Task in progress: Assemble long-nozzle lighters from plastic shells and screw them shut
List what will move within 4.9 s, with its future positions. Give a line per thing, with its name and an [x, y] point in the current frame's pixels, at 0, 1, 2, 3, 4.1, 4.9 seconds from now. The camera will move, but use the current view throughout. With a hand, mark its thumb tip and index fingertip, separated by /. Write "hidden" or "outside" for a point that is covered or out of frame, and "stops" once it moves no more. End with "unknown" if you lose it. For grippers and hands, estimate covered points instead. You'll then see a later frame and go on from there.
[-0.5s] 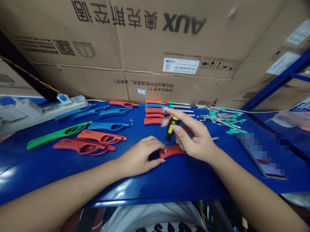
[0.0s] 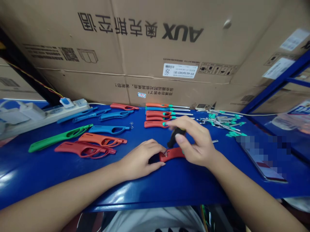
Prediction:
black and yellow screwdriver: [173, 139] [172, 136] [170, 141] [220, 103] [207, 118] [202, 120]
assembled red long-nozzle lighter: [175, 153] [176, 153] [178, 157] [167, 145] [161, 123] [161, 123]
left hand: [164, 164]/[167, 157] [164, 165]/[167, 158] [165, 164]/[167, 160] [153, 152]/[157, 142] [148, 121]/[149, 118] [155, 122]/[154, 117]
right hand: [173, 137]/[165, 125] [175, 133]/[164, 119] [168, 137]/[164, 129] [214, 98]/[215, 94] [204, 120]/[203, 121] [200, 124]/[200, 120]

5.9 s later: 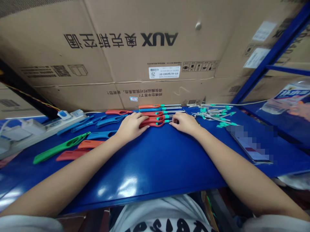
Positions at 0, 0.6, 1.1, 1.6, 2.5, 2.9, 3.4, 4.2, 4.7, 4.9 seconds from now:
red lighter shell half: [119, 111] [119, 111] [119, 111] [119, 110] [121, 106] [153, 142] [149, 142] [148, 138] [151, 138] [154, 149]
red lighter shell half: [119, 113] [119, 113] [119, 113] [120, 111] [123, 107] [154, 143] [150, 144] [150, 140] [153, 136] [152, 137]
left hand: [149, 125]/[148, 119] [143, 120]/[144, 119] [130, 111]/[131, 109] unknown
right hand: [171, 123]/[174, 124] [166, 128]/[167, 127] [167, 126]/[166, 125] [163, 124]/[162, 125] [164, 120]/[163, 120] [159, 143]/[159, 139] [162, 147]/[163, 144] [163, 143]/[164, 143] [166, 131]/[166, 134] [164, 139]/[166, 144]

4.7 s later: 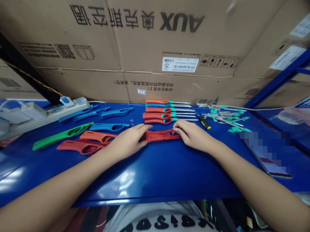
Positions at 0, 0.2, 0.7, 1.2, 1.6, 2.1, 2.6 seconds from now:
red lighter shell half: [161, 137] [163, 149] stops
left hand: [148, 140]/[152, 129] [150, 139]/[154, 134] [158, 152]/[157, 142] [155, 150]/[154, 146] [156, 151]/[156, 146] stops
right hand: [175, 130]/[174, 133] [172, 139]/[173, 143] [172, 143]/[170, 139] [172, 142]/[170, 140] [191, 117]/[188, 115] [223, 120]/[223, 116] [222, 122]/[221, 118]

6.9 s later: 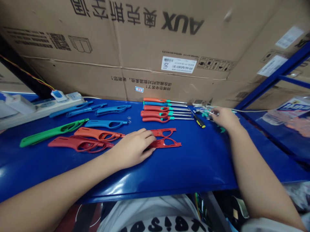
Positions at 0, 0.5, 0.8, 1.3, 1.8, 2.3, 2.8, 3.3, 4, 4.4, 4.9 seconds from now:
metal nozzle with teal tip and white wires: [213, 112] [221, 104] [206, 105] [180, 127] [177, 135] [181, 138] [182, 138] [181, 141] stops
left hand: [154, 148]/[155, 145] [154, 147]/[155, 144] [149, 147]/[151, 144] [153, 138]/[155, 117] [156, 138]/[160, 132] [156, 138]/[160, 135] [158, 138]/[160, 134] [156, 141]/[159, 139] [156, 141]/[157, 142] [155, 141]/[157, 143] [153, 143]/[157, 145]
right hand: [210, 114]/[210, 114] [218, 103]/[216, 103] [200, 106]/[198, 107] [175, 129]/[169, 125] [173, 138]/[172, 139] [178, 139]/[176, 140] [179, 140]/[177, 140] [177, 143]/[179, 143] [176, 145]/[178, 147] stops

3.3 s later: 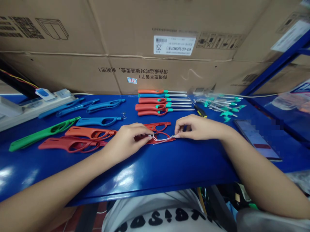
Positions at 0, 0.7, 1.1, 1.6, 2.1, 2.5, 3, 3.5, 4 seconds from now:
red lighter shell half: [154, 140] [153, 140] [153, 141] [152, 141] [152, 141] [150, 145] [150, 146] stops
left hand: [151, 136]/[155, 135] [151, 137]/[153, 138] [151, 137]/[154, 138] [149, 139]/[153, 140] stops
right hand: [175, 137]/[177, 138] [174, 140]/[176, 141] [174, 139]/[176, 141] [174, 140]/[176, 139] [168, 139]/[164, 136] [161, 139]/[161, 140] [159, 140]/[160, 141] stops

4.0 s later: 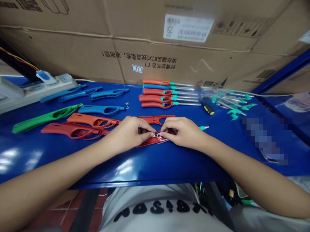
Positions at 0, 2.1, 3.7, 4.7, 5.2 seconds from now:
red lighter shell half: [152, 140] [159, 136] [158, 134] stops
metal nozzle with teal tip and white wires: [190, 131] [174, 136] [191, 133] stops
left hand: [153, 134]/[157, 134] [158, 142]/[160, 141] [152, 135]/[158, 133] [156, 133]/[158, 131] [156, 133]/[159, 131]
right hand: [162, 134]/[162, 135] [172, 136]/[170, 137] [215, 104]/[210, 99] unknown

